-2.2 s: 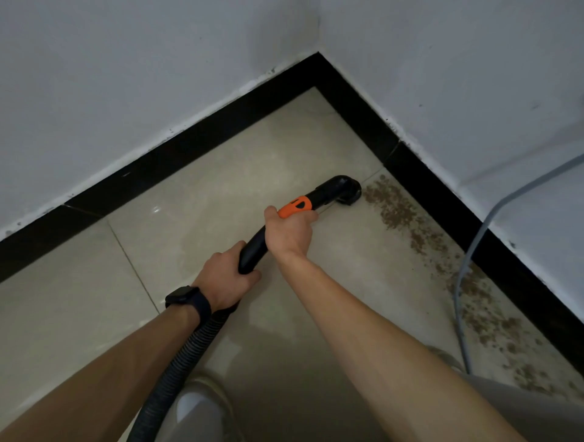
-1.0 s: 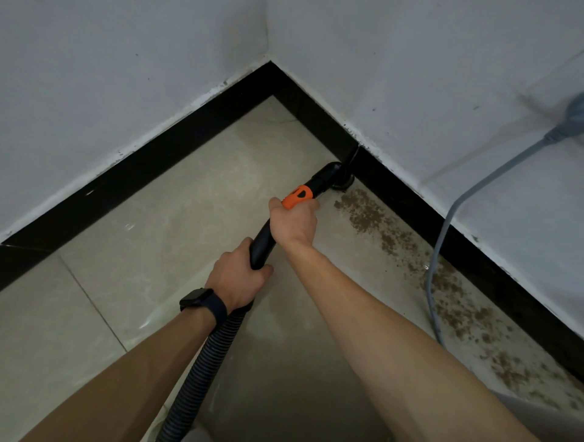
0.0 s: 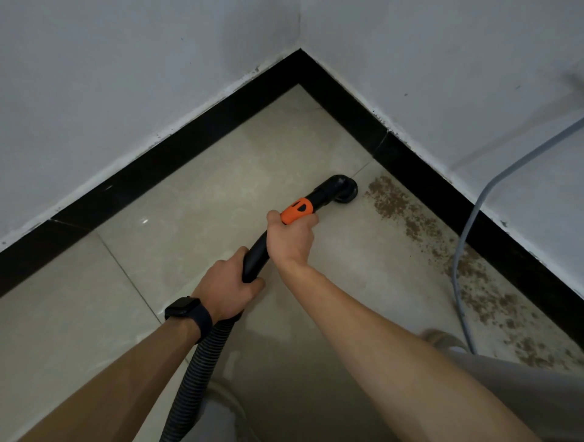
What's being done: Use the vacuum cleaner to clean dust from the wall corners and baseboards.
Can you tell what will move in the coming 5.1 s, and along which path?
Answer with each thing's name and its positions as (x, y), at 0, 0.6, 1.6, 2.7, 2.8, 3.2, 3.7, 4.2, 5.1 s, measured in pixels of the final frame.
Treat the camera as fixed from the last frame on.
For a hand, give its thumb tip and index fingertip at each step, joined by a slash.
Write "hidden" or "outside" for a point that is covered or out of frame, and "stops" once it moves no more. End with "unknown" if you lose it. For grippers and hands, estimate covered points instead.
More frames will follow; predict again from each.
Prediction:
black vacuum hose with orange-trimmed handle and brush nozzle: (297, 211) (295, 223) (320, 199) (334, 198) (330, 204) (308, 228) (318, 218) (336, 206) (352, 204)
left hand: (259, 280)/(247, 272) (260, 296)/(251, 288) (287, 266)/(278, 260) (299, 262)/(288, 255) (293, 269)/(283, 262) (268, 295)/(255, 286) (278, 282)/(267, 275) (296, 269)/(285, 262) (310, 262)/(300, 253)
right hand: (276, 213)/(294, 214) (276, 225)/(298, 223) (299, 202)/(318, 201) (314, 198)/(332, 200) (309, 204)/(327, 205) (288, 229)/(310, 229) (298, 219)/(318, 220) (315, 207)/(334, 209) (332, 203)/(348, 206)

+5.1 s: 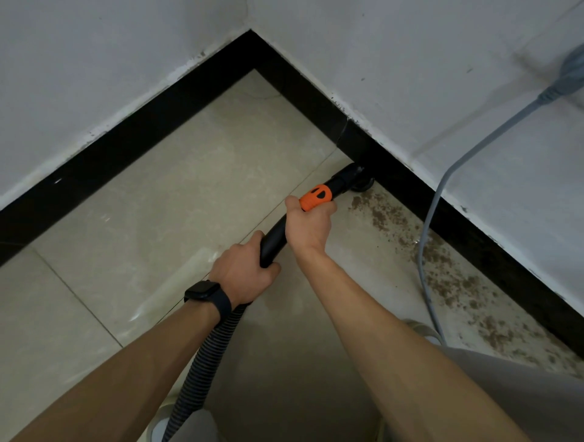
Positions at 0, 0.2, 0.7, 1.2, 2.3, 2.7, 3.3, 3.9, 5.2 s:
black vacuum hose with orange-trimmed handle and brush nozzle: (315, 198) (307, 196) (282, 228) (293, 223) (322, 205) (324, 205) (297, 234) (312, 228) (328, 221)
left hand: (274, 262)/(263, 253) (268, 262)/(255, 255) (238, 296)/(227, 287) (251, 290)/(238, 284) (279, 269)/(269, 262) (278, 269)/(267, 262) (248, 300)/(238, 293) (265, 294)/(253, 288) (278, 282)/(268, 273)
right hand: (294, 198)/(311, 199) (286, 195)/(306, 198) (260, 227)/(283, 229) (271, 222)/(292, 224) (302, 206)/(320, 207) (303, 204)/(321, 208) (275, 231)/(298, 234) (290, 227)/(310, 230) (306, 218)/(326, 222)

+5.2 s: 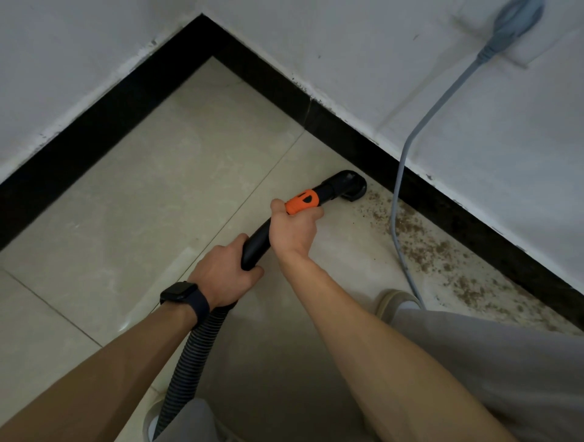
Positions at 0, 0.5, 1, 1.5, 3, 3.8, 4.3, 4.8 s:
black vacuum hose with orange-trimmed handle and brush nozzle: (301, 202) (285, 228) (309, 250) (316, 255) (313, 211) (322, 222) (322, 197) (277, 178)
left hand: (258, 267)/(247, 260) (237, 295)/(227, 285) (252, 310)/(243, 299) (256, 311)/(248, 301) (264, 274)/(254, 265) (272, 282)/(262, 274) (279, 258)/(269, 250) (252, 250)/(243, 244)
right hand: (279, 201)/(301, 204) (263, 226)/(286, 229) (289, 243)/(310, 252) (294, 248)/(314, 259) (291, 211)/(315, 216) (301, 219)/(321, 227) (301, 197)/(323, 203) (257, 181)/(282, 181)

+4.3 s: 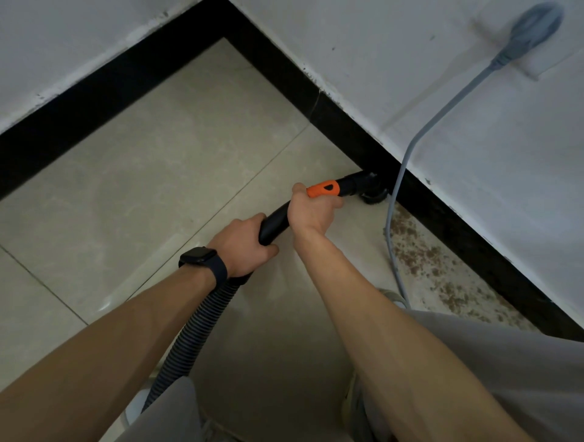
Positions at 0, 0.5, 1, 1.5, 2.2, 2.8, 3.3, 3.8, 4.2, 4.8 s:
black vacuum hose with orange-trimmed handle and brush nozzle: (322, 190) (279, 166) (323, 198) (156, 142) hidden hidden hidden hidden hidden hidden
left hand: (273, 246)/(264, 238) (247, 236)/(238, 229) (276, 256)/(266, 249) (157, 260)/(149, 238) unknown
right hand: (301, 188)/(322, 197) (259, 168)/(283, 171) (302, 198)/(324, 204) (143, 130)/(152, 141) unknown

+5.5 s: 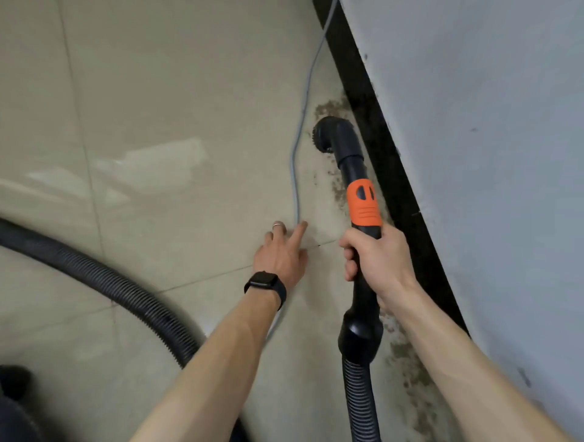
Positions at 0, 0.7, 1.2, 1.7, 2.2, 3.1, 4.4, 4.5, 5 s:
black vacuum hose with orange-trimmed handle and brush nozzle: (363, 204) (321, 123) (325, 180) (309, 200) (312, 140) (329, 112) (294, 115) (307, 139) (330, 150)
grey power cord: (294, 173) (139, 106) (201, 122) (205, 119) stops
left hand: (301, 248)/(302, 222) (108, 217)/(110, 188) (191, 207)/(187, 187) (261, 188)/(254, 162) (259, 188)/(254, 163) (315, 190)/(316, 175) (221, 199)/(223, 174) (240, 214)/(242, 192) (272, 220)/(274, 199)
right hand: (342, 241)/(347, 242) (298, 166)/(302, 164) (306, 211)/(315, 205) (295, 222)/(306, 221) (305, 160)/(322, 155) (312, 128)/(318, 136) (252, 120)/(254, 130) (269, 143)/(273, 153) (294, 163)/(302, 166)

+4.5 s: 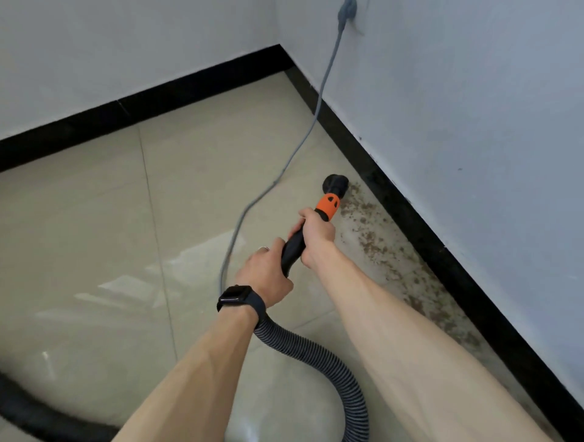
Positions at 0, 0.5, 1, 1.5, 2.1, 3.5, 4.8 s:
black vacuum hose with orange-trimmed handle and brush nozzle: (327, 206) (348, 210) (334, 199) (338, 210) (324, 204) (309, 154) (318, 216)
left hand: (283, 277)/(282, 257) (311, 279)/(309, 260) (336, 279)/(323, 261) (343, 293)/(338, 275) (330, 297)/(316, 276) (373, 366)/(331, 317) (273, 319)/(268, 289)
right hand: (298, 216)/(302, 223) (321, 228)/(328, 229) (318, 220)/(327, 219) (326, 230)/(342, 227) (301, 221)/(310, 227) (292, 192)/(299, 193) (276, 239)/(281, 251)

